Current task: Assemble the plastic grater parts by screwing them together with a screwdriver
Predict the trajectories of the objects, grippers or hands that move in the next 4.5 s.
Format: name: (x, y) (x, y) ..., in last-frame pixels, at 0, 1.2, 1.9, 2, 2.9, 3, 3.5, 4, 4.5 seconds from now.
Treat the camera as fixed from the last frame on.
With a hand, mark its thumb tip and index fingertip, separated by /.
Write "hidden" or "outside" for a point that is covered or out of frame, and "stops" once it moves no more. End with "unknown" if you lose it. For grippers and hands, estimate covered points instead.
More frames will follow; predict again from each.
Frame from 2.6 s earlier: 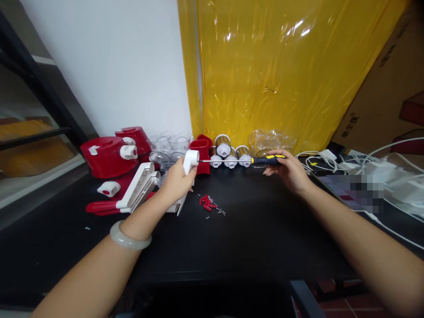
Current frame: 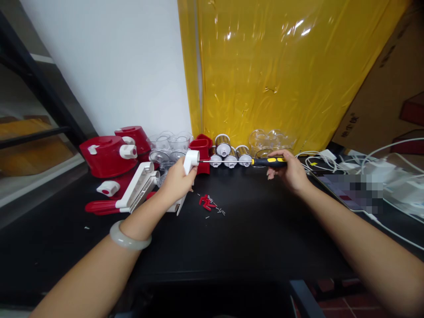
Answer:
right hand: (280, 152)/(271, 156) (277, 152)/(272, 155) (275, 156)/(273, 153) (275, 155)/(273, 153) (274, 159)/(271, 154) (274, 161)/(271, 154) (275, 153)/(271, 155) stops

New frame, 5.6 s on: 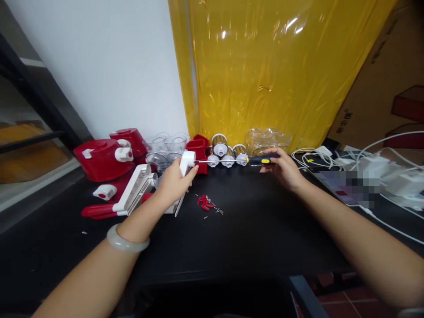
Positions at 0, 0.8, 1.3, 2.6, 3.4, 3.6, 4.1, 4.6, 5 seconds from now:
left hand: (197, 167)/(191, 165) (196, 166)/(190, 164) (195, 166)/(189, 163) (195, 166)/(189, 163) (197, 167)/(191, 165) (197, 167)/(191, 165) (197, 167)/(191, 165) (199, 165)/(192, 168) (187, 154)/(189, 166)
right hand: (268, 160)/(265, 153) (266, 154)/(264, 154) (268, 154)/(264, 155) (268, 154)/(263, 155) (267, 158)/(264, 154) (266, 158)/(264, 154) (266, 155)/(264, 154) (267, 153)/(264, 155) (262, 146)/(258, 150)

